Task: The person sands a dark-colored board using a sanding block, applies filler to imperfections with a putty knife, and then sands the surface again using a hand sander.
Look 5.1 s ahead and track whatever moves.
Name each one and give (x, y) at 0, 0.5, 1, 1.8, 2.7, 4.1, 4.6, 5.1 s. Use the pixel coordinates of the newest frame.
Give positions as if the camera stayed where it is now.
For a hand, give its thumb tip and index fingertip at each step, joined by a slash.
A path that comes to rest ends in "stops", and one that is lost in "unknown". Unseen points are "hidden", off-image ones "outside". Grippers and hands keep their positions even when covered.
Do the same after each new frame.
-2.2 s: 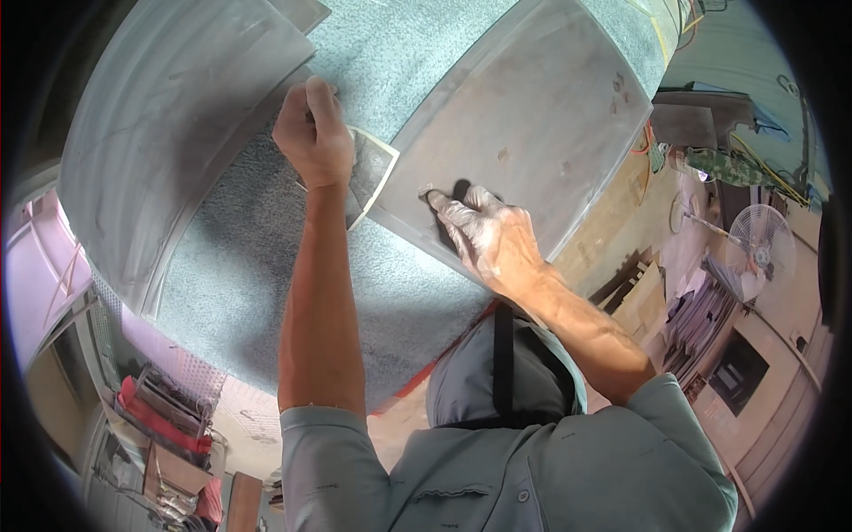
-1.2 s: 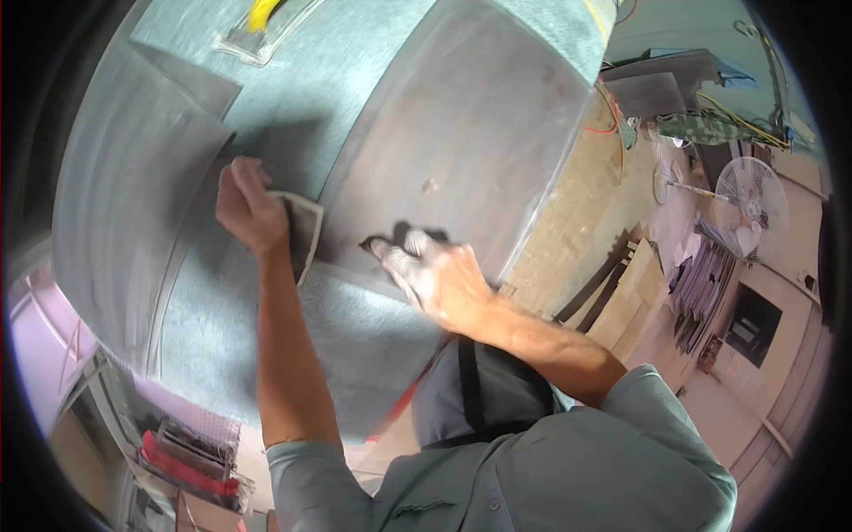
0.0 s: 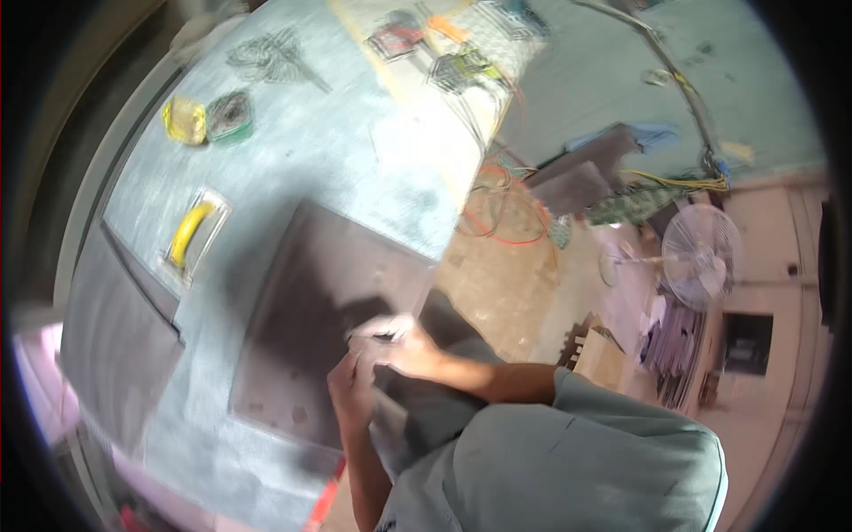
small dark putty knife: (370, 338) (355, 469) (377, 430) (374, 404) (412, 385) (317, 271) (319, 270) (323, 266)
square metal filler palette: (301, 427) (406, 436) (421, 388) (416, 345) (457, 337) (420, 340) stops
orange-handled corded tool: (445, 28) (445, 28) (428, 30) (396, 214) (448, 18) hidden hidden hidden
left hand: (365, 354)/(371, 363) (359, 467)/(361, 458) (380, 426)/(374, 416) (382, 400)/(373, 393) (419, 378)/(419, 371) (370, 369)/(373, 375) stops
right hand: (360, 343)/(354, 341) (481, 43)/(489, 35) (435, 43)/(434, 29) (436, 172)/(419, 167) (439, 12)/(441, 18) (329, 264)/(324, 277) (329, 263)/(323, 278) (334, 253)/(325, 273)

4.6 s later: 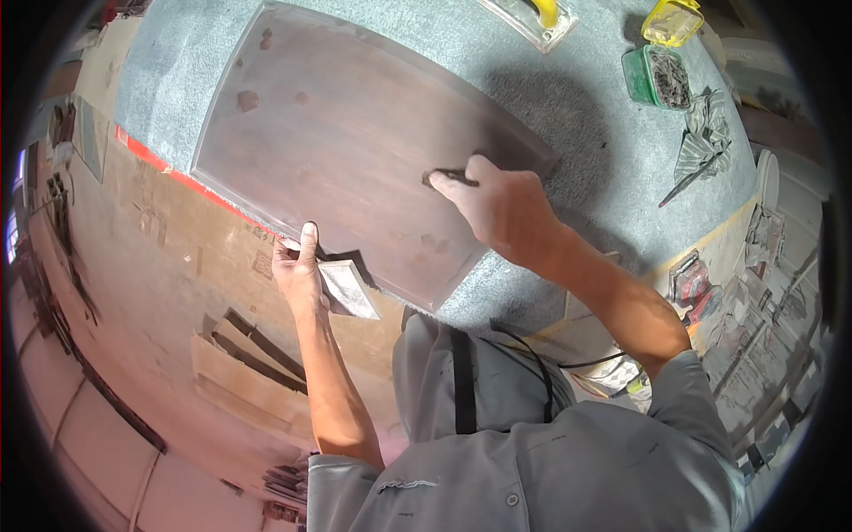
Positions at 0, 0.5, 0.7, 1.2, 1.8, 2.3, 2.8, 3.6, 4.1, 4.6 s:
dark brown board: (366, 152) (367, 151) (367, 151) (365, 151) (362, 150) (361, 150) (362, 145) (388, 150) (375, 169) (365, 170)
small dark putty knife: (450, 176) (455, 181) (462, 183) (435, 186) (415, 188) (416, 194) (412, 175) (531, 136) (518, 186) (470, 233)
square metal filler palette: (346, 289) (347, 289) (347, 288) (346, 291) (347, 292) (348, 292) (347, 292) (336, 296) (409, 337) (429, 343)
left hand: (309, 225)/(303, 228) (310, 224)/(303, 230) (310, 224)/(303, 225) (309, 225)/(303, 231) (311, 227)/(303, 242) (314, 228)/(306, 232) (313, 227)/(304, 232) (297, 235)/(297, 237) (403, 281)/(364, 273) (429, 287)/(389, 287)
right hand: (459, 192)/(437, 180) (471, 200)/(444, 183) (478, 199)/(452, 185) (447, 205)/(419, 185) (428, 209)/(406, 191) (427, 216)/(403, 196) (424, 199)/(404, 179) (529, 149)/(522, 123) (517, 195)/(512, 172) (462, 240)/(456, 216)

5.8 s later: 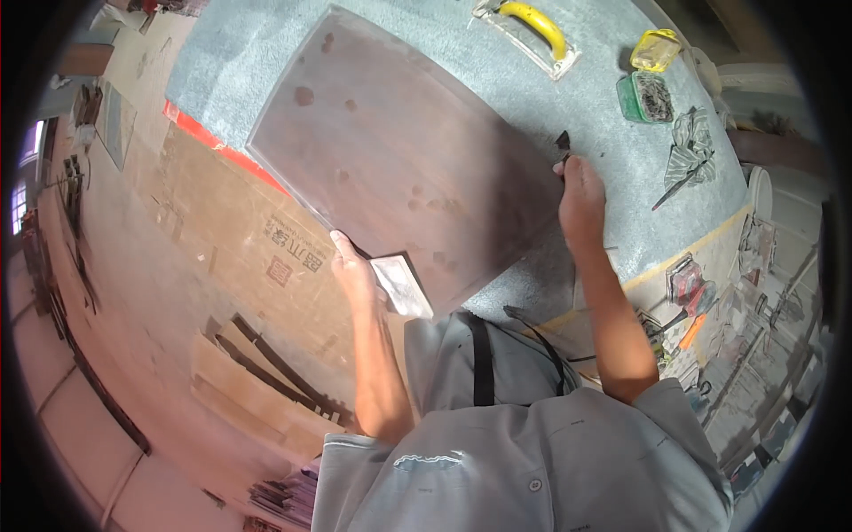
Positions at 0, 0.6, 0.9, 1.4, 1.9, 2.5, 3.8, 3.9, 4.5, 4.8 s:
dark brown board: (406, 166) (351, 100) (358, 118) (360, 115) (365, 112) (410, 193) (400, 187) stops
small dark putty knife: (563, 150) (614, 151) (620, 160) (667, 188) (660, 188) (568, 197) (421, 125) (420, 124) (421, 120) (432, 138)
square metal filler palette: (402, 286) (372, 321) (379, 330) (382, 329) (388, 334) (420, 312) (407, 302) stops
left hand: (332, 231)/(358, 225) (274, 238)/(312, 255) (281, 244)/(317, 271) (285, 256)/(324, 259) (293, 264)/(329, 277) (367, 255)/(384, 279) (381, 243)/(370, 245) (381, 240)/(371, 244) (380, 239)/(372, 252) (377, 238)/(370, 240)
right hand: (574, 158)/(557, 168) (618, 161)/(596, 166) (623, 166)/(601, 167) (673, 200)/(645, 198) (665, 197)/(639, 199) (576, 204)/(563, 208) (423, 136)/(415, 130) (420, 134)/(415, 131) (429, 136)/(422, 131) (445, 137)/(438, 131)

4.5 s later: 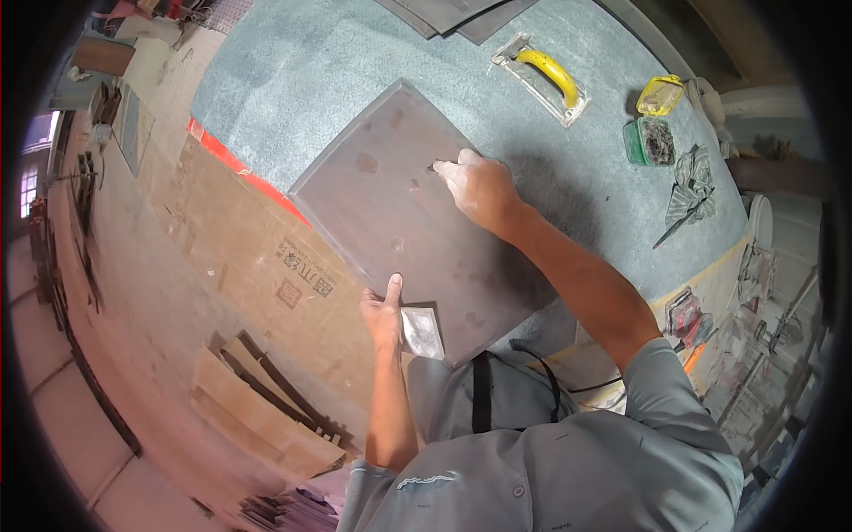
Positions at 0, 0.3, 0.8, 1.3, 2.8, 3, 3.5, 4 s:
small dark putty knife: (441, 164) (450, 181) (560, 227) (441, 261) (461, 239) (462, 234) (414, 227) (415, 230)
square metal filler palette: (422, 331) (419, 333) (424, 359) (428, 357) (431, 356) stops
left hand: (397, 274)/(389, 285) (394, 272)/(387, 274) (395, 298)/(398, 291) (398, 297)/(397, 292) (401, 298)/(401, 293) (402, 298)/(402, 294) stops
right hand: (448, 179)/(441, 174) (462, 182)/(456, 174) (568, 233)/(559, 239) (455, 268)/(456, 258) (467, 255)/(450, 239) (470, 254)/(455, 240) (423, 242)/(408, 231) (427, 244)/(409, 232)

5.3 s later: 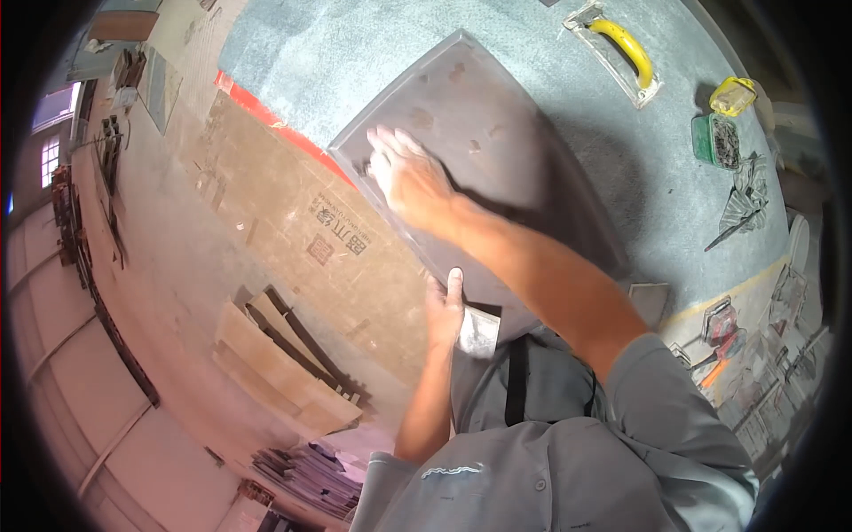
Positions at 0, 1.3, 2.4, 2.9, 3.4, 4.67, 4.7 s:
dark brown board: (477, 184) (485, 193) (494, 186) (502, 180) stops
small dark putty knife: (369, 170) (635, 249) (658, 221) (690, 204) hidden hidden hidden
square metal filler palette: (478, 331) (480, 336) (489, 345) (469, 331) (465, 326) (475, 326) (474, 327)
left hand: (455, 273)/(450, 263) (453, 275)/(459, 277) (496, 291)/(472, 290) (429, 262)/(434, 285) (423, 262)/(429, 281) (427, 273)/(436, 293) (426, 273)/(435, 292)
right hand: (376, 169)/(377, 160) (640, 257)/(629, 246) (665, 226)/(652, 218) (691, 216)/(689, 211) (700, 139)/(710, 136) (738, 89)/(748, 78) (737, 89)/(743, 79)

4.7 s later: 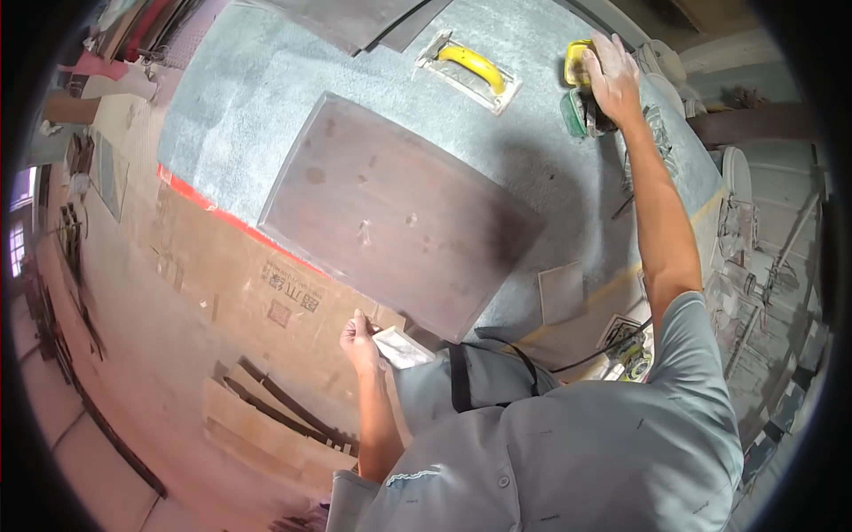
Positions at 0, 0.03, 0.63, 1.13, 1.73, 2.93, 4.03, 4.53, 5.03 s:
square metal filler palette: (402, 347) (402, 348) (417, 294) (493, 261) (640, 222) stops
yellow lid of green tub: (579, 63) (578, 65) (593, 109) stops
square sanding block: (562, 293) (562, 293) (562, 293) (562, 293) (562, 271) (513, 220) (522, 228) (467, 204) (390, 160)
left hand: (354, 312)/(366, 327) (353, 312)/(365, 327) (352, 246)/(370, 258) (442, 276)/(438, 262) (348, 218)/(341, 199) (427, 210)/(426, 170) (430, 216)/(424, 173) (349, 185)/(309, 161) (342, 183)/(306, 159)
right hand: (591, 54)/(601, 38) (589, 55)/(597, 42) (465, 297)/(464, 289) (529, 287)/(531, 285) (546, 281)/(573, 265) (494, 237)/(519, 221) (516, 242)/(524, 213) (471, 221)/(457, 183) (404, 178)/(388, 143)

